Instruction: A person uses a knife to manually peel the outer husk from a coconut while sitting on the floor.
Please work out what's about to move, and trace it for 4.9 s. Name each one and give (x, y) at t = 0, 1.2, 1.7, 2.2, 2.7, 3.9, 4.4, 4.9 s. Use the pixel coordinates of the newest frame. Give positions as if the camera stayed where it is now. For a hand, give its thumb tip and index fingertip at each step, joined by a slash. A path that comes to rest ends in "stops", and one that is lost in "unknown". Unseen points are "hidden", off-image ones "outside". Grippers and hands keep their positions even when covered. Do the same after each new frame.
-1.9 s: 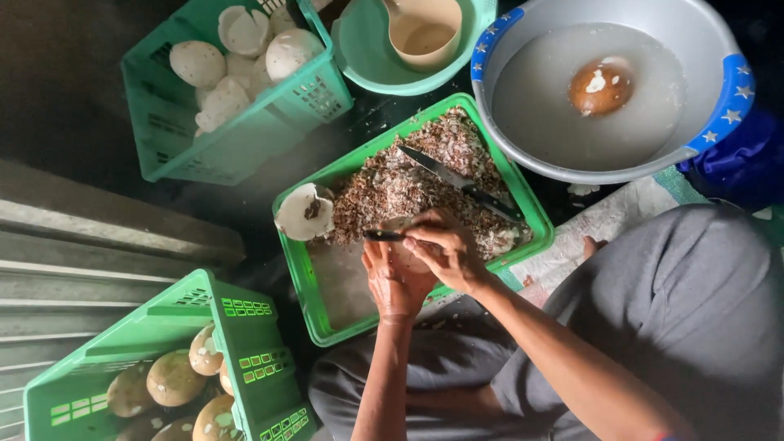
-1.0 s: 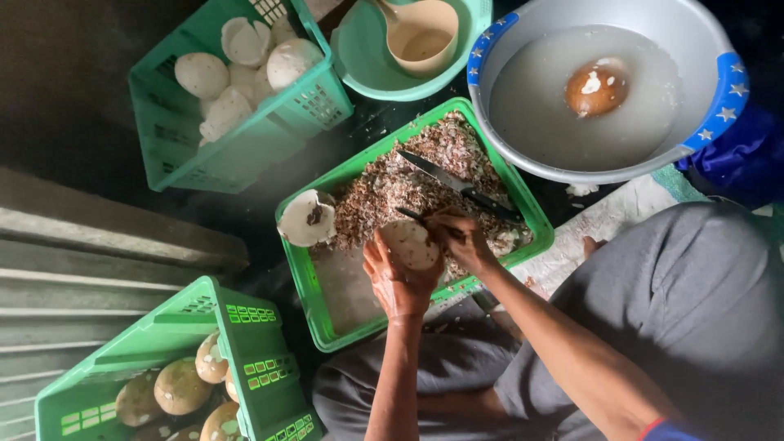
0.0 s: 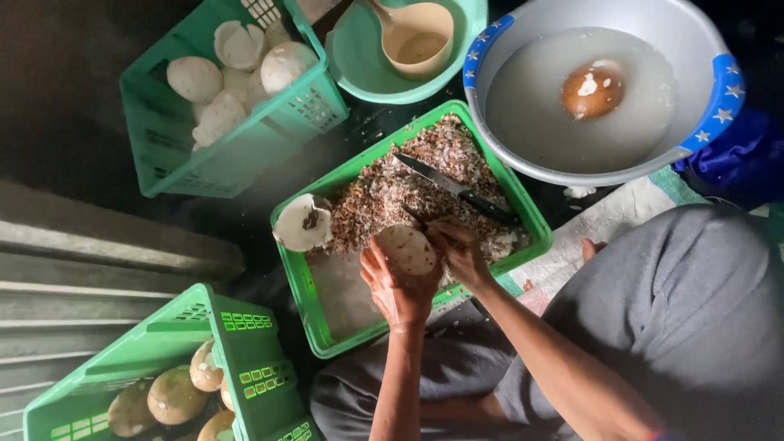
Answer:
small black peeling knife: (420, 220) (450, 212) (381, 242) (405, 229) (398, 220) (387, 245) (383, 241) (395, 239)
left hand: (441, 259)/(374, 235) (425, 277)/(368, 226) (432, 258)/(377, 228) (445, 274)/(380, 234) (445, 275)/(383, 235) (438, 282)/(393, 233) (434, 266)/(397, 232) (433, 274)/(394, 227)
right hand: (424, 231)/(419, 232) (455, 218)/(449, 218) (398, 244)/(397, 243) (415, 240)/(411, 238) (406, 227)/(406, 230) (404, 249)/(401, 246) (399, 244)/(400, 241) (412, 248)/(411, 245)

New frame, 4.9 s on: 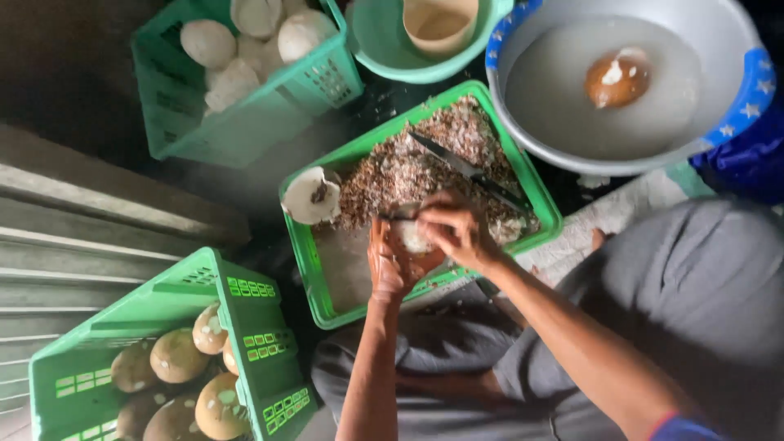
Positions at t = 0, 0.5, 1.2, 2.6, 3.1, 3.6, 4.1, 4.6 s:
small black peeling knife: (402, 217) (397, 204) (421, 209) (442, 183) (394, 195) (408, 192) (413, 193) (423, 200)
left hand: (438, 252)/(401, 205) (449, 251)/(402, 205) (453, 246)/(393, 203) (440, 248)/(384, 203) (438, 253)/(397, 198) (438, 256)/(392, 201) stops
right hand: (418, 226)/(417, 224) (409, 211)/(408, 211) (431, 218)/(427, 213) (449, 192)/(445, 193) (408, 202)/(407, 202) (420, 200)/(419, 198) (418, 199)/(416, 198) (423, 210)/(418, 207)

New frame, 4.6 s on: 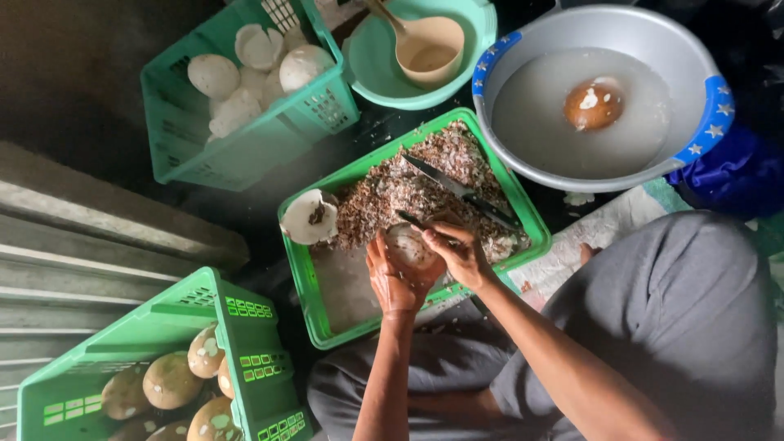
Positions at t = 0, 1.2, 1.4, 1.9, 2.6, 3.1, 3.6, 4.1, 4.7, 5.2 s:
small black peeling knife: (419, 224) (385, 244) (386, 240) (389, 231) (421, 214) (393, 234) (392, 238) (435, 205) (396, 230) (408, 216)
left hand: (435, 273)/(384, 226) (421, 254)/(388, 220) (437, 256)/(391, 220) (443, 263)/(390, 227) (429, 273)/(386, 225) (431, 268)/(406, 219) (431, 260)/(401, 222) (433, 263)/(390, 221) (441, 268)/(391, 221) (433, 270)/(390, 222)
right hand: (419, 233)/(414, 230) (403, 246)/(399, 244) (401, 239)/(400, 243) (400, 239)/(400, 238) (428, 226)/(424, 220) (408, 237)/(404, 235) (406, 244)/(405, 241) (442, 211)/(437, 212) (412, 237)/(411, 233) (415, 225)/(413, 220)

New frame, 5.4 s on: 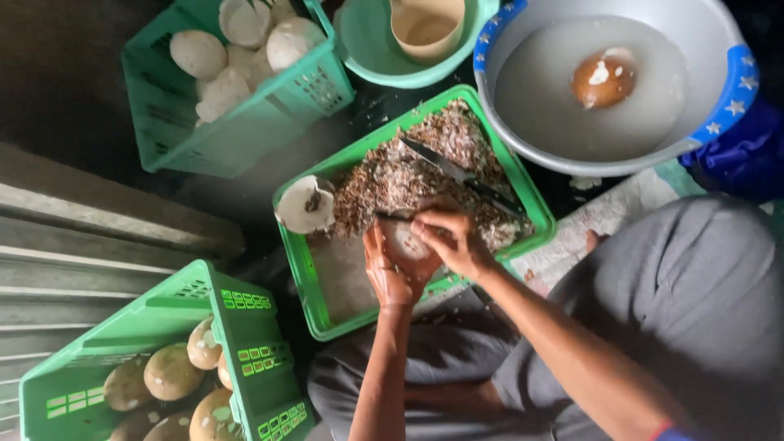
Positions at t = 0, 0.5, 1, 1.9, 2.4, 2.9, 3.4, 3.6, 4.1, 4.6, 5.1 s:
peeled white coconut: (408, 238) (407, 244) (402, 235) (412, 244) (414, 240) (416, 232) (410, 232) (422, 229) (418, 232) (425, 232) (418, 234)
small black peeling knife: (401, 217) (442, 200) (384, 233) (425, 217) (386, 215) (390, 217) (417, 195) (447, 178) (450, 195) (411, 203) (396, 208)
left hand: (420, 261)/(383, 213) (444, 257)/(373, 215) (439, 249)/(390, 216) (447, 248)/(389, 214) (449, 251)/(396, 214) (451, 245)/(404, 207) (443, 248)/(392, 207) (452, 247)/(405, 200) (428, 242)/(388, 203) (434, 264)/(402, 204) (452, 257)/(397, 208)
right hand: (409, 227)/(407, 219) (447, 207)/(444, 206) (403, 235)/(403, 232) (429, 225)/(426, 220) (401, 220)/(399, 218) (406, 219)/(408, 222) (426, 200)/(426, 206) (449, 190)/(449, 192) (457, 203)/(456, 201) (424, 211)/(421, 210) (412, 215)/(411, 219)

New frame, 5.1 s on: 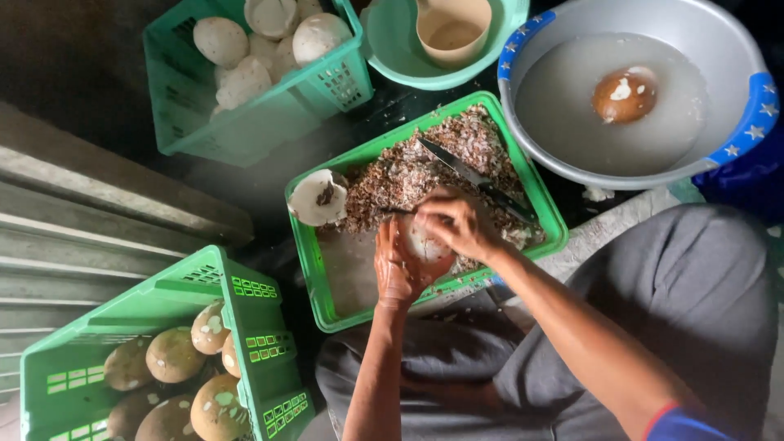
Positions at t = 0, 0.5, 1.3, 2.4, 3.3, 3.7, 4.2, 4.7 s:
small black peeling knife: (403, 211) (419, 208) (396, 234) (410, 201) (446, 193) (395, 214) (408, 207) (425, 196)
left hand: (456, 261)/(404, 211) (436, 262)/(399, 209) (455, 260)/(401, 214) (457, 259)/(401, 215) (460, 267)/(396, 202) (460, 254)/(409, 221) (459, 250)/(400, 213) (462, 247)/(402, 208)
right hand: (419, 218)/(417, 222) (424, 217)/(423, 217) (415, 236)/(413, 235) (422, 205)/(425, 211) (448, 200)/(447, 199) (410, 213)/(408, 213) (422, 213)/(421, 211) (428, 206)/(428, 209)

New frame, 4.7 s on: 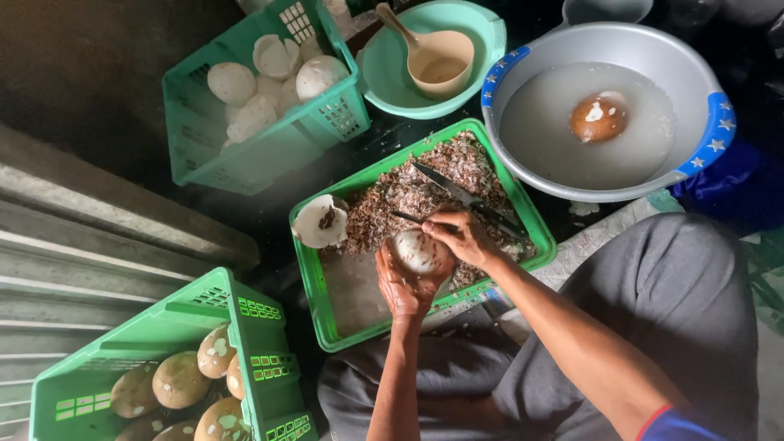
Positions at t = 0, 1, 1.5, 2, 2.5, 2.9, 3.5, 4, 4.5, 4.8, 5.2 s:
small black peeling knife: (416, 219) (403, 229) (411, 228) (390, 233) (445, 205) (446, 201) (404, 226) (407, 223) (421, 215) (413, 218) (389, 235)
left hand: (454, 267)/(395, 231) (453, 260)/(390, 236) (442, 269)/(385, 230) (446, 271)/(386, 234) (422, 291)/(414, 228) (447, 263)/(398, 230) (449, 256)/(397, 228) (447, 262)/(393, 224) (447, 262)/(393, 226) (449, 263)/(394, 226) (458, 262)/(402, 228)
right hand: (420, 228)/(420, 231) (414, 232)/(414, 231) (420, 235)/(419, 235) (400, 236)/(402, 238) (449, 215)/(446, 217) (449, 210)/(444, 209) (421, 229)/(416, 227) (423, 229)/(421, 230) (429, 222)/(429, 222) (423, 226)/(423, 229) (403, 233)/(405, 233)

